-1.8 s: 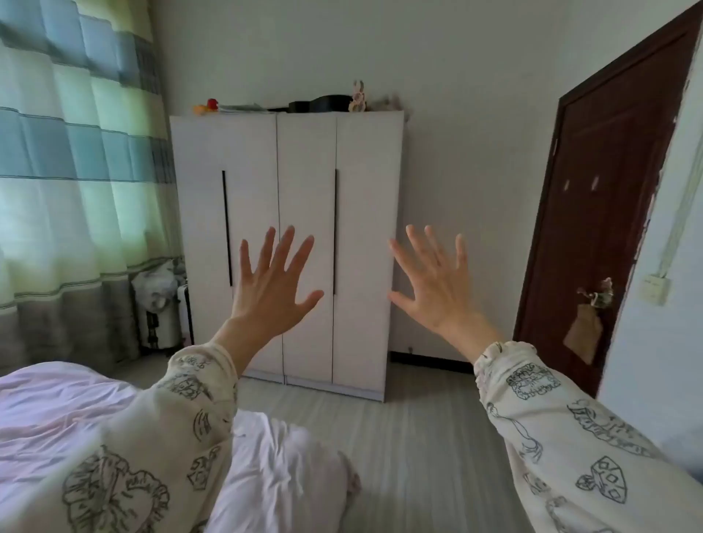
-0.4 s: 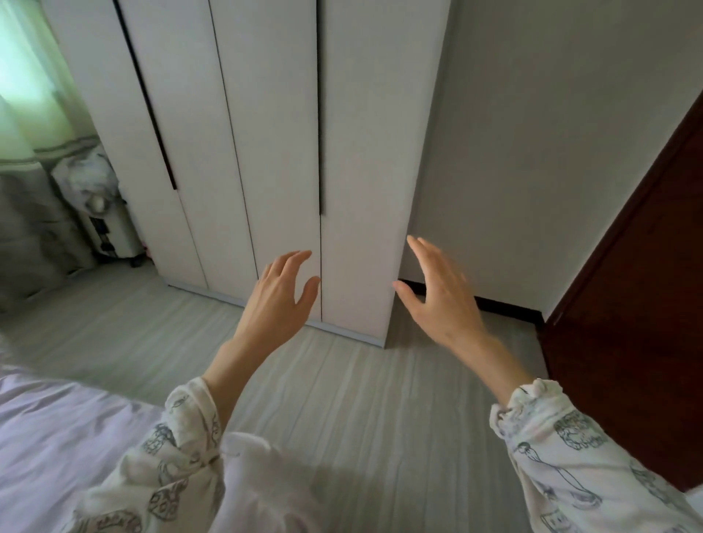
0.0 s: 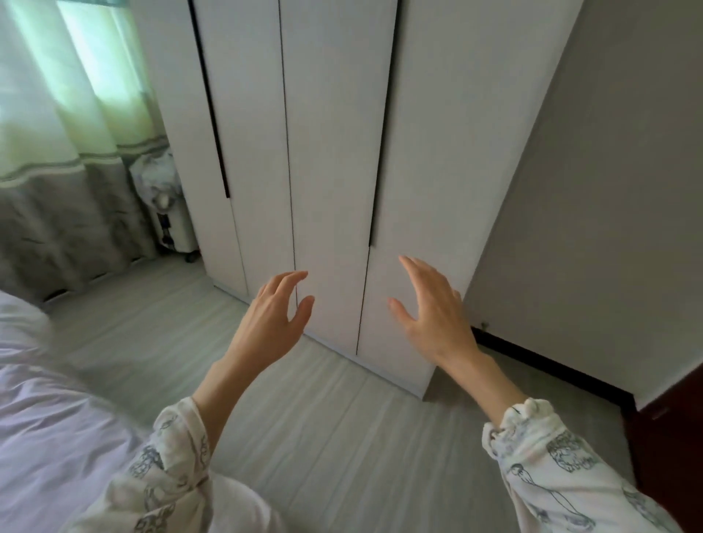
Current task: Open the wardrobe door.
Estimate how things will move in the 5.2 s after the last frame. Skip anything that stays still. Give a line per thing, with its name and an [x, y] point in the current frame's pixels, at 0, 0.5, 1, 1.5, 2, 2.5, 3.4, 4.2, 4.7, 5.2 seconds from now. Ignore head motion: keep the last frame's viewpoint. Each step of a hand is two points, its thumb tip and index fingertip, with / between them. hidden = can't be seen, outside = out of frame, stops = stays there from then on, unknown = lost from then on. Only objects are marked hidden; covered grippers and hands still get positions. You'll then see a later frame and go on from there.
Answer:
wardrobe door with long black handle: [187, 132] [187, 132] [187, 132] [187, 132] [187, 132] [198, 76] [175, 80] [137, 75] [125, 69] [137, 67]
left hand: [311, 297]/[304, 269] [251, 195]/[244, 182] [209, 162]/[204, 153] [174, 134]/[172, 127] [178, 106]/[182, 101] [197, 69]/[197, 57] [154, 73]/[158, 63] [37, 52]/[53, 52] [36, 54]/[38, 49] [144, 60]/[148, 54]
right hand: [388, 296]/[400, 252] [297, 187]/[301, 160] [237, 150]/[238, 131] [208, 121]/[209, 105] [199, 102]/[204, 88] [221, 88]/[216, 56] [181, 74]/[181, 61] [67, 65]/[69, 59] [72, 67]/[82, 66] [171, 59]/[180, 45]

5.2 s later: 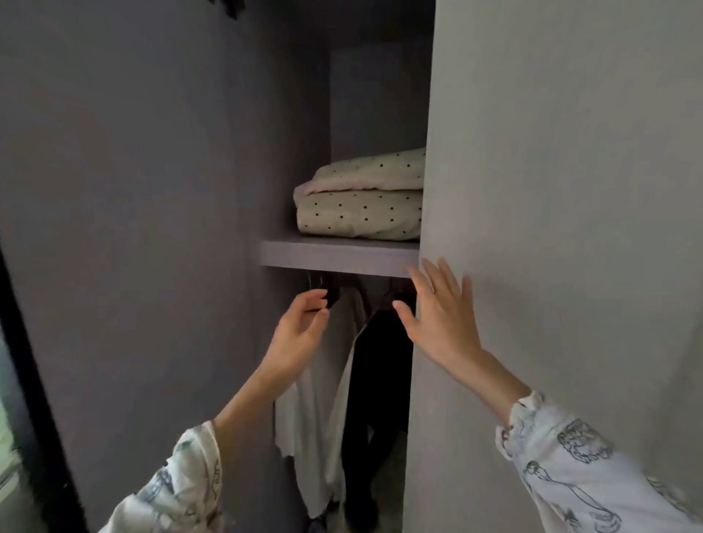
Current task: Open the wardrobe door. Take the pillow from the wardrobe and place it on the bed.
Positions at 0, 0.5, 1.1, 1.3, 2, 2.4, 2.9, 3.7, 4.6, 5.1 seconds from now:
plain wardrobe door without handle: [560, 275] [561, 256] [551, 299] [558, 340] outside outside outside stops
cream polka-dot pillow with pink underside: [384, 173] [384, 173] [384, 173] [384, 173] [384, 173] [384, 173] [384, 173] [384, 173] [461, 168] [459, 165]
left hand: [325, 310]/[329, 292] [434, 273]/[434, 241] [418, 310]/[441, 264] [430, 344]/[469, 286] outside unknown
right hand: [396, 298]/[410, 262] [468, 303]/[474, 250] [460, 350]/[485, 284] [452, 415]/[470, 339] outside unknown

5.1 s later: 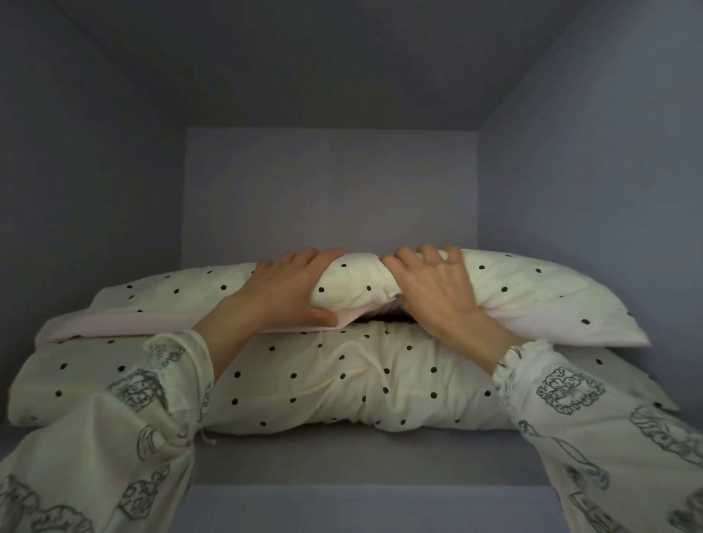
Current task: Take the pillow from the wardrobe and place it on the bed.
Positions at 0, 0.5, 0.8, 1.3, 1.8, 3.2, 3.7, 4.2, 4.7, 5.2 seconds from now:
cream polka-dot pillow with pink underside: [357, 286] [359, 245] [355, 254] [350, 341] [337, 422] [335, 443] [336, 480] [385, 494] outside outside
left hand: [337, 316]/[341, 250] [305, 236]/[326, 187] [264, 274]/[297, 177] [177, 461]/[209, 329] outside [355, 318]/[327, 245] [213, 416]/[158, 373] outside [282, 527]/[205, 420] [281, 524]/[173, 409]
right hand: [399, 283]/[389, 262] [411, 215]/[395, 195] [422, 222]/[405, 185] [533, 439]/[434, 337] outside [324, 471]/[353, 389] [314, 523]/[311, 421] outside/[342, 421] outside/[386, 438] outside/[620, 498]

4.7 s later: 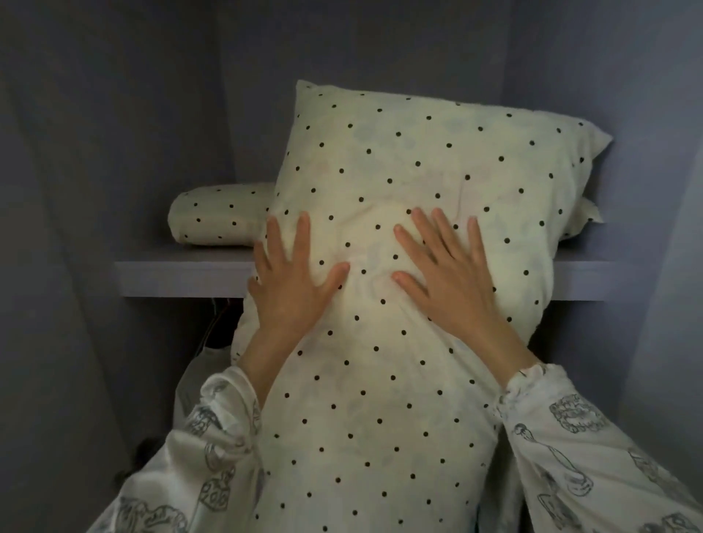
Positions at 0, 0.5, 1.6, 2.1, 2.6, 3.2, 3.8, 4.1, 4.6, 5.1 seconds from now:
cream polka-dot pillow with pink underside: [395, 308] [392, 315] outside hidden hidden hidden hidden hidden hidden hidden
left hand: [346, 265]/[300, 214] [346, 263]/[280, 210] [282, 507]/[220, 376] outside unknown
right hand: [395, 268]/[402, 225] [467, 281]/[539, 257] outside/[675, 519] unknown

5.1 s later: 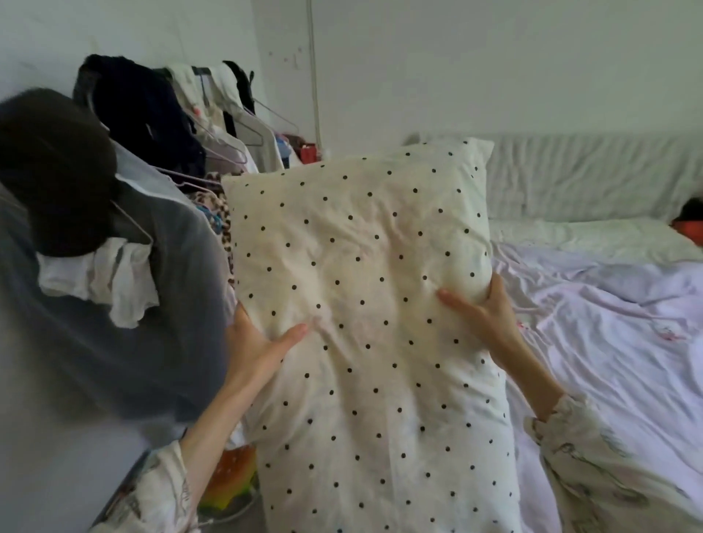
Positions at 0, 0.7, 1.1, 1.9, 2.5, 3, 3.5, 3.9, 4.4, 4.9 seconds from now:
cream polka-dot pillow with pink underside: [371, 335] [403, 236] [409, 195] [439, 162] [461, 173] [472, 201] [472, 231] [468, 243] [471, 228] [469, 230]
left hand: [312, 324]/[256, 290] [372, 197]/[342, 178] [381, 168]/[363, 155] [425, 129]/[408, 122] [452, 135]/[446, 131] [477, 160]/[476, 156] [487, 195]/[489, 190] [473, 206]/[469, 208] [480, 191]/[480, 190] [484, 193]/[491, 190]
right hand: [438, 289]/[473, 269] [448, 198]/[473, 193] [441, 165]/[460, 165] [466, 135]/[482, 138] [483, 148]/[495, 154] [494, 180]/[504, 189] [500, 216]/[506, 224] [487, 232]/[497, 238] [488, 217]/[492, 225] [503, 223]/[511, 232]

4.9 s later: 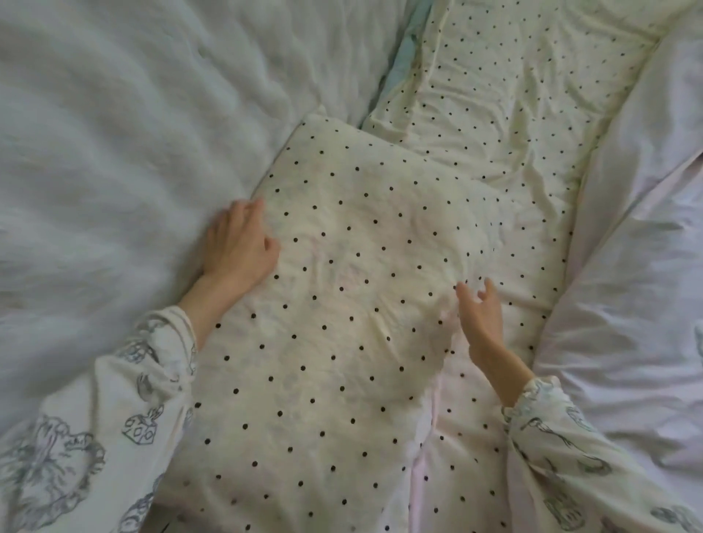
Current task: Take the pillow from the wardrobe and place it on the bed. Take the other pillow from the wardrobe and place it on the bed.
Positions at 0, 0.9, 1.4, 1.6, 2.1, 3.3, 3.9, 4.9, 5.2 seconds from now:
cream polka-dot pillow with pink underside: [335, 324] [342, 302] [328, 322] [328, 322] [328, 322] hidden hidden hidden hidden
left hand: [268, 236]/[258, 197] [311, 206]/[298, 170] [237, 358]/[216, 312] [230, 404]/[203, 353] [289, 418]/[292, 366] unknown
right hand: [460, 281]/[489, 275] [421, 257]/[460, 240] [326, 421]/[355, 368] [315, 460]/[338, 401] [450, 511]/[477, 442] unknown

